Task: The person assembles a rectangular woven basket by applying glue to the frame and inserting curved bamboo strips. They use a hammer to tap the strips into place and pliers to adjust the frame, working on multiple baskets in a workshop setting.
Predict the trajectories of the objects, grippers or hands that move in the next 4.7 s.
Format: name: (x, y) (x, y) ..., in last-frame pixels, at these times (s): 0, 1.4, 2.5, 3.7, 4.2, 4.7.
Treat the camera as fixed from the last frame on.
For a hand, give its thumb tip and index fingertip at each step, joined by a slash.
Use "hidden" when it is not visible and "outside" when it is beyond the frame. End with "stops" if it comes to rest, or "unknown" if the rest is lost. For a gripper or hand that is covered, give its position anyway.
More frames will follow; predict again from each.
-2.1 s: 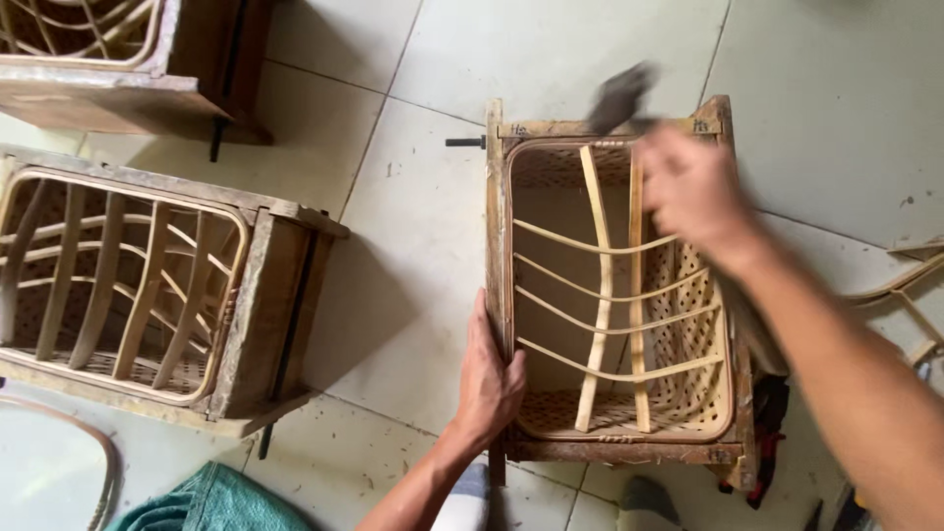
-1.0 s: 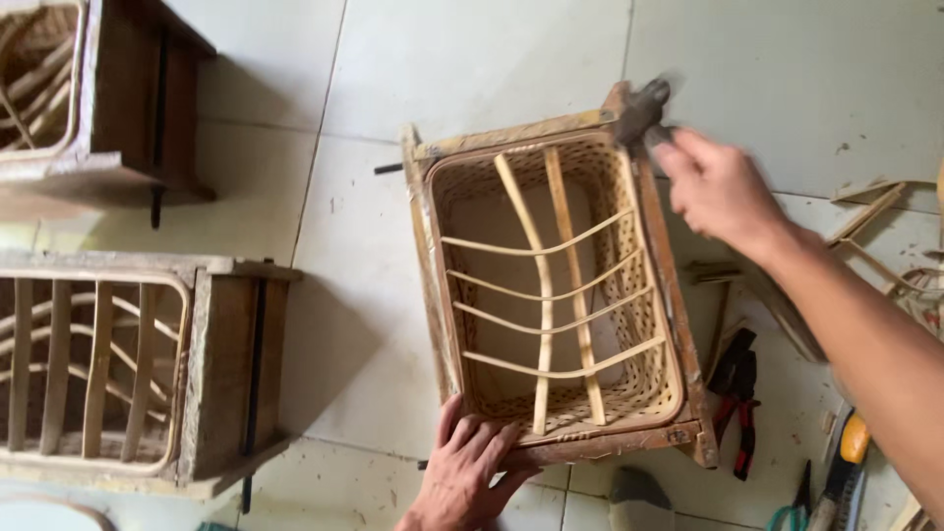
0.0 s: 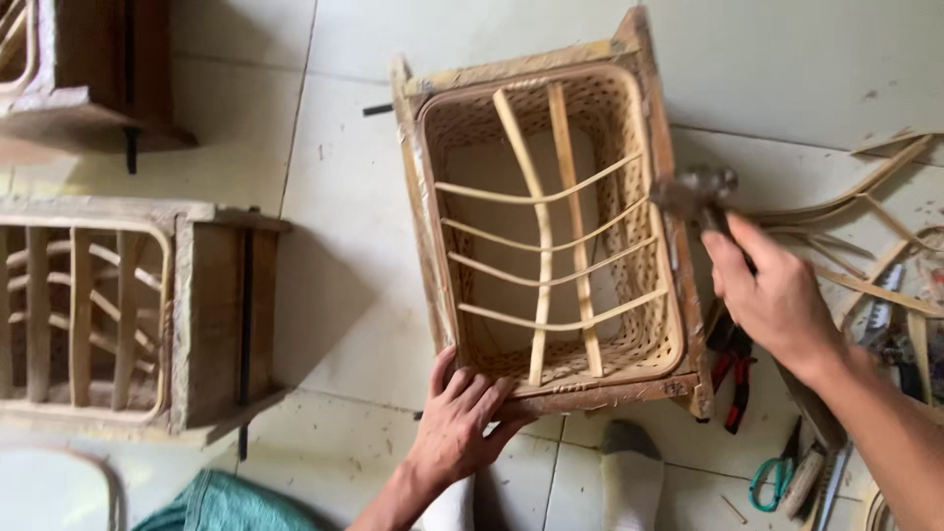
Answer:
woven basket in wooden mold: (549, 230) (553, 214) (546, 221) (565, 223) (572, 194) (564, 217)
hammer: (714, 224) (685, 412) (735, 268) (413, 31) (402, 156) (743, 383)
left hand: (524, 420)/(510, 379) (477, 367)/(450, 319) (424, 208)/(415, 189) (422, 194)/(408, 170) (464, 340)/(442, 295) (420, 271)/(405, 252)
right hand: (720, 244)/(707, 228) (687, 441)/(685, 388) (740, 295)/(740, 262) (455, 72)/(450, 69) (431, 174)/(406, 139) (700, 395)/(712, 351)

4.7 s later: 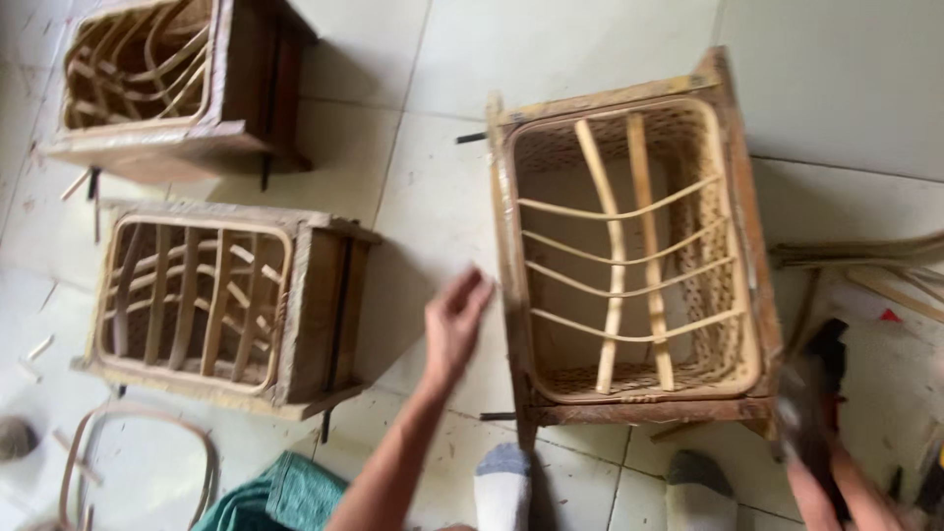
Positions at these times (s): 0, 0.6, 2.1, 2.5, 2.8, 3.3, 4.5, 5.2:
woven basket in wooden mold: (631, 254) (589, 248) (649, 297) (645, 296) (630, 286) (655, 290) (634, 276) (645, 293)
hammer: (808, 440) (791, 507) hidden hidden (778, 506) stops
red-handled pliers: (829, 369) (829, 369) (536, 243) (543, 238) (561, 232) (552, 239) (561, 210) (591, 204)
left hand: (487, 292)/(471, 272) (483, 182)/(469, 161) (476, 247)/(453, 223) (479, 244)/(448, 219) (487, 237)/(427, 197) (493, 218)/(468, 189) (478, 188)/(468, 173) (491, 198)/(478, 182)
right hand: (759, 446)/(776, 404) (791, 530)/(814, 517) (561, 281)/(559, 267) (574, 270)/(584, 268) (561, 269)/(563, 267) (555, 268)/(568, 279) (549, 247)/(566, 256) (586, 236)/(586, 245)

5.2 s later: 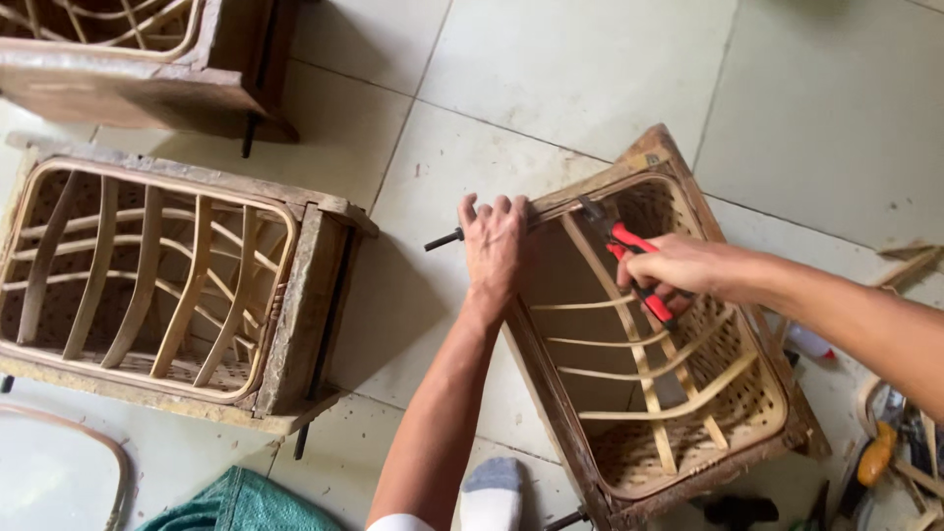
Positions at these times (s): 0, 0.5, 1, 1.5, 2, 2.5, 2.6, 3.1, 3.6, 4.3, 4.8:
woven basket in wooden mold: (652, 333) (612, 357) (573, 354) (590, 362) (586, 369) (585, 371) (585, 371) (591, 365) stops
red-handled pliers: (630, 251) (883, 433) (805, 291) (738, 301) (725, 289) (719, 281) (718, 283) (698, 299) (652, 280) (602, 284) (594, 304)
left hand: (528, 232)/(519, 215) (480, 287)/(454, 295) (458, 422)/(427, 452) (616, 253)/(599, 238) (613, 272)/(601, 251) (609, 274)/(597, 251) (610, 274)/(598, 251) (573, 270)/(571, 255) (544, 272)/(534, 255) (482, 284)/(477, 256) (437, 332)/(409, 305)
right hand: (630, 278)/(618, 285) (785, 472)/(800, 444) (735, 340)/(727, 313) (703, 337)/(676, 334) (720, 353)/(697, 345) (711, 344)/(685, 338) (713, 344)/(691, 348) (703, 372)/(675, 363) (651, 346)/(657, 359) (620, 354)/(603, 347) (622, 384)/(600, 368)

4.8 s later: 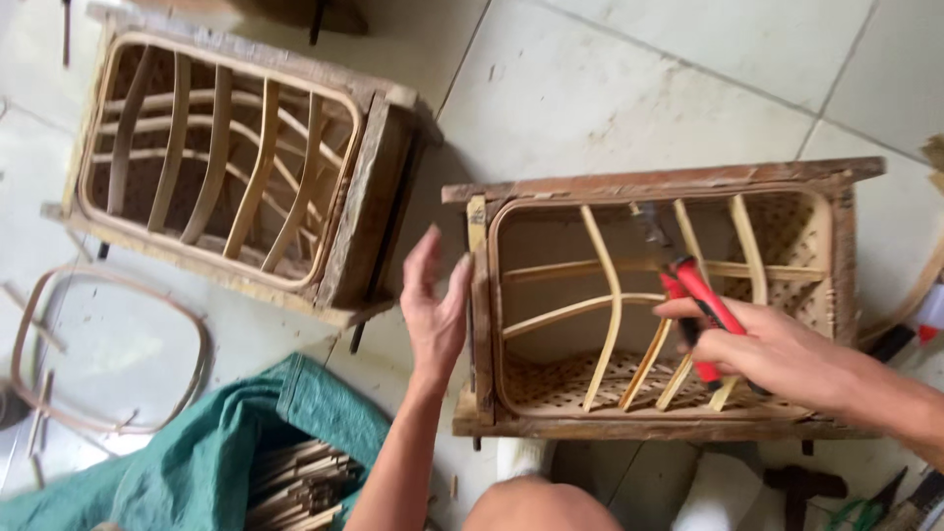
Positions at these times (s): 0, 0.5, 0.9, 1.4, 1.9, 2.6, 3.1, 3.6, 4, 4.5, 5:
woven basket in wooden mold: (661, 305) (668, 310) (670, 313) (673, 301) (636, 300) (643, 305) (625, 297) (610, 295) (609, 290) (608, 288) (649, 284)
hammer: (799, 499) (799, 499) (799, 499) (799, 499) (799, 499) (799, 499) (775, 474) outside (885, 188) (853, 196) (809, 190)
red-handled pliers: (689, 288) (578, 273) (580, 288) (545, 287) (888, 388) (913, 434) stops
left hand: (480, 266)/(450, 227) (501, 300)/(477, 260) (495, 298)/(480, 263) (503, 338)/(478, 283) (431, 294)/(426, 277) (537, 211)/(572, 158) (615, 208)/(630, 154) (626, 180)/(625, 169) (643, 185)/(622, 180) (638, 179)/(624, 171) (608, 180)/(594, 148)
right hand: (693, 345)/(667, 314) (594, 306)/(591, 314) (596, 322)/(586, 318) (580, 313)/(608, 324) (822, 406)/(833, 391) (757, 443)/(784, 440) (730, 454)/(750, 446) (846, 299)/(825, 290) (801, 214)/(797, 192) (801, 212)/(793, 188) (774, 205)/(760, 175)

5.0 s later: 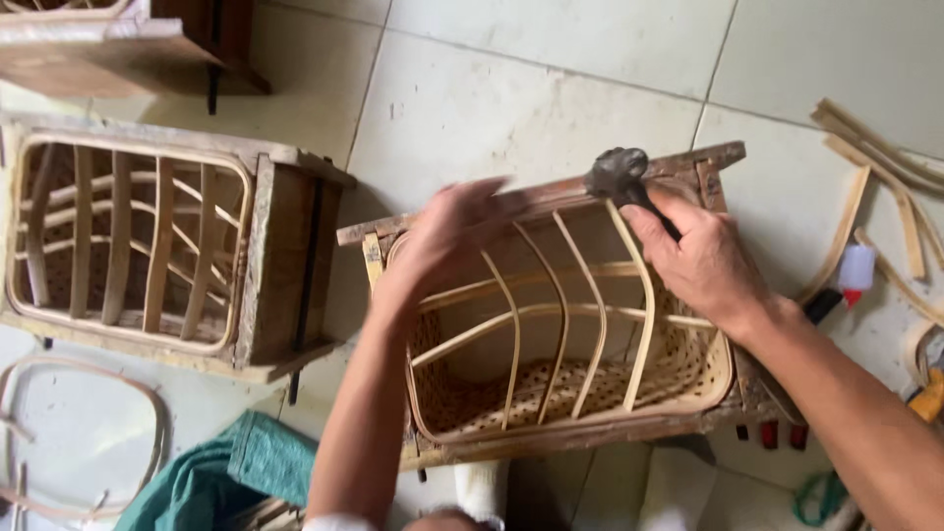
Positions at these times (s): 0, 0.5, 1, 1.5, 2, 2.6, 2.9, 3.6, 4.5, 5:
woven basket in wooden mold: (561, 310) (583, 315) (569, 316) (561, 313) (561, 324) (549, 337) (559, 333) (552, 330) (559, 335) (564, 324)
hammer: (637, 201) (620, 205) (793, 505) (739, 493) stops
red-handled pliers: (776, 428) (776, 428) (776, 428) (776, 428) outside (677, 259) (646, 235) (640, 242) (582, 283) (521, 266)
left hand: (507, 220)/(496, 194) (438, 276)/(406, 227) (553, 198)/(556, 169) (612, 195)/(593, 162) (652, 219)/(644, 168) (644, 210)/(653, 184) (647, 205)/(656, 182) (656, 200)/(652, 187) (559, 227)/(560, 198) (558, 221)/(555, 190)
right hand: (639, 220)/(628, 196) (620, 223)/(614, 216) (767, 518)/(791, 502) (776, 448)/(815, 431) (837, 442)/(814, 436) (704, 314)/(681, 303) (696, 306)/(679, 295) (713, 299)/(698, 306) (688, 317)/(675, 310) (667, 294)/(678, 314)

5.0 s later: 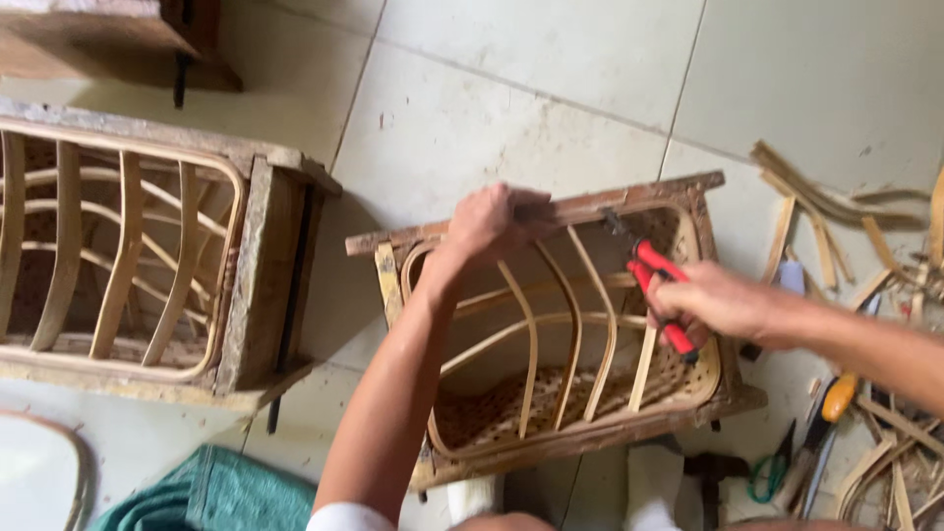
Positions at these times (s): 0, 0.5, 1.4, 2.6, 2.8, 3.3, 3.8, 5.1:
woven basket in wooden mold: (558, 332) (554, 329) (541, 313) (598, 218) (581, 243) (558, 286) (570, 283) (560, 275)
red-handled pliers: (649, 271) (617, 275) (818, 426) (764, 261) (704, 221) (630, 201) (640, 194) (650, 201)
left hand: (554, 233)/(547, 202) (374, 315)/(357, 288) (470, 474)/(466, 435) (476, 180)/(452, 178) (444, 244)/(429, 242) (450, 348)/(418, 330) (519, 134)/(493, 87) (466, 245)/(445, 198)
right hand: (657, 302)/(664, 319) (635, 305)/(616, 305) (796, 459)/(795, 455) (770, 303)/(723, 267) (715, 255)/(672, 233) (640, 210)/(612, 214) (645, 216)/(622, 224) (654, 230)/(622, 231)

